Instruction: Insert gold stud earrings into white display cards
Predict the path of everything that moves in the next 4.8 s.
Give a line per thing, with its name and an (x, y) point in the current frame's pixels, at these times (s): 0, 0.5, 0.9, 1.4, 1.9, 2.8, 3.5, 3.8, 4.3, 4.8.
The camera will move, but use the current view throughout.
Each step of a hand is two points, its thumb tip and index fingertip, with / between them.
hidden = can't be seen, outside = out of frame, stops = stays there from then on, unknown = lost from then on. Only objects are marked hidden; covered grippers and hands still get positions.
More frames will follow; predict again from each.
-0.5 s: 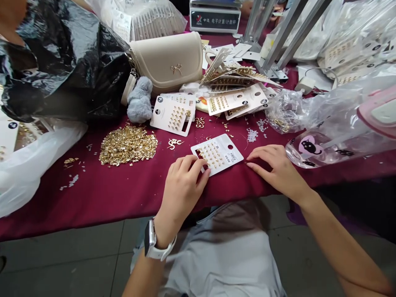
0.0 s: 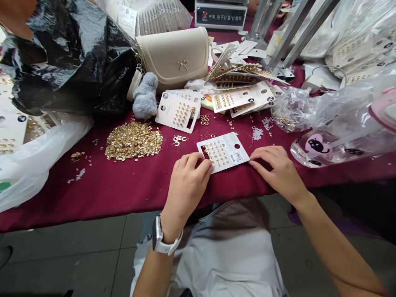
white display card with gold stud earrings: (223, 153) (223, 151) (223, 152) (224, 152) (225, 151) (218, 151) (217, 150) stops
left hand: (210, 165)/(209, 167) (211, 166)/(209, 167) (210, 166)/(209, 167) (211, 166)/(209, 167) (210, 166)/(209, 167) (208, 166)/(208, 172) (206, 165)/(206, 171) (206, 165)/(207, 168) (203, 166)/(207, 170) (202, 166)/(206, 171)
right hand: (251, 159)/(250, 161) (253, 165)/(250, 164) (252, 164)/(250, 162) (253, 164)/(254, 161) (256, 162)/(253, 162) (215, 161)/(214, 163) (214, 161)/(214, 165) stops

